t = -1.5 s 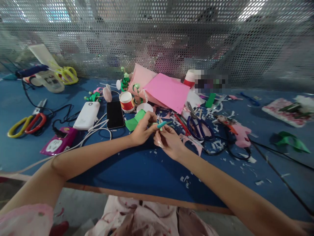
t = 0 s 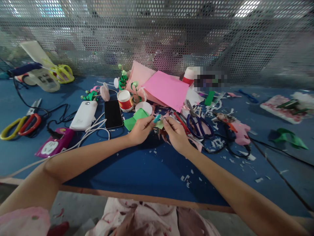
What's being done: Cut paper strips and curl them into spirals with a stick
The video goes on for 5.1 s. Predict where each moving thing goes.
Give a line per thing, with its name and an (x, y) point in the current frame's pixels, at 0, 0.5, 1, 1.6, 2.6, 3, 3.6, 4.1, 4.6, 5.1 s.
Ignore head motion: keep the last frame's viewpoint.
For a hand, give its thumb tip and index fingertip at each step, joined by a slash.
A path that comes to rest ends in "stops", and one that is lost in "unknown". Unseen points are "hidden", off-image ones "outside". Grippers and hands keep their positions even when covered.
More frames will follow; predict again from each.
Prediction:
left hand: (157, 120)/(153, 128) (161, 123)/(155, 128) (162, 123)/(156, 131) (164, 127)/(156, 126) (160, 124)/(155, 123) (158, 122)/(153, 125) (165, 131)/(161, 120) (160, 129)/(163, 122) (163, 135)/(160, 128) (155, 119)/(150, 126)
right hand: (162, 120)/(162, 129) (159, 123)/(158, 130) (162, 123)/(158, 132) (164, 119)/(164, 129) (154, 127)/(165, 142) (162, 122)/(161, 135) (164, 119)/(164, 133) (166, 120)/(162, 136) (165, 121)/(162, 134) (163, 122)/(164, 137)

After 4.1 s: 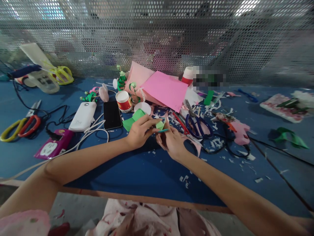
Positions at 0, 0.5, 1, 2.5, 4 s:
left hand: (158, 129)/(161, 123) (161, 136)/(159, 129) (153, 119)/(149, 127) (161, 132)/(165, 123) (162, 132)/(163, 123)
right hand: (164, 120)/(160, 136) (163, 121)/(160, 134) (161, 123)/(162, 137) (159, 123)/(159, 135) (158, 124)/(158, 132)

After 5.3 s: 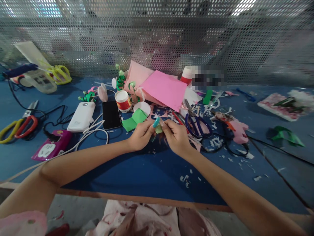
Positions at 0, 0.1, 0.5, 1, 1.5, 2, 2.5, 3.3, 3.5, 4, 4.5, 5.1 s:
left hand: (157, 124)/(156, 133) (157, 124)/(155, 133) (156, 124)/(155, 130) (155, 123)/(153, 130) (155, 120)/(154, 128) (156, 123)/(157, 131) (161, 133)/(161, 120) (161, 139)/(162, 113) (161, 139)/(161, 108) (157, 126)/(158, 112) (156, 122)/(152, 130) (159, 125)/(152, 132)
right hand: (160, 123)/(161, 133) (161, 122)/(161, 132) (160, 122)/(161, 130) (156, 124)/(159, 129) (156, 125)/(163, 130) (157, 127)/(162, 134) (158, 125)/(162, 136) (159, 123)/(157, 132) (158, 125)/(158, 134) (161, 122)/(161, 133) (157, 131)/(159, 126) (156, 136)/(163, 135)

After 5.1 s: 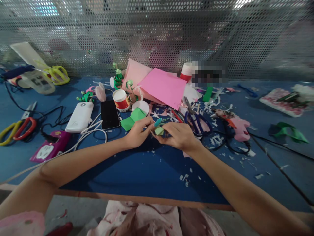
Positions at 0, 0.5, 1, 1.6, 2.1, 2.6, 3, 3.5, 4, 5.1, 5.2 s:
light green paper strip: (159, 130) (157, 129) (158, 126) (157, 127) hidden hidden hidden (164, 123) hidden (158, 128) (157, 127)
left hand: (157, 124)/(151, 131) (156, 125)/(151, 131) (154, 123)/(151, 130) (155, 125)/(151, 132) (158, 122)/(155, 130) (159, 121)/(156, 127) (159, 122)/(156, 129) (155, 119)/(154, 121) (157, 122)/(153, 130) stops
right hand: (155, 135)/(162, 134) (158, 124)/(159, 133) (160, 122)/(161, 134) (160, 123)/(160, 137) (159, 121)/(159, 134) (157, 121)/(157, 134) (156, 123)/(157, 134) (165, 117)/(166, 133) (158, 120)/(160, 132) (160, 123)/(160, 129) (159, 123)/(159, 130)

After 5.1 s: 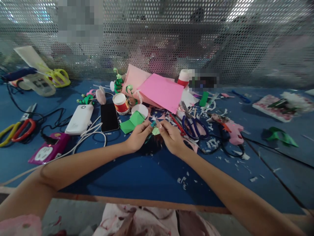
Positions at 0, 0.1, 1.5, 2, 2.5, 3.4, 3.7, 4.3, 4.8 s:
left hand: (156, 124)/(151, 132) (156, 124)/(151, 132) (153, 126)/(151, 134) (154, 126)/(151, 135) (154, 123)/(148, 135) (152, 125)/(151, 130) (153, 126)/(151, 132) stops

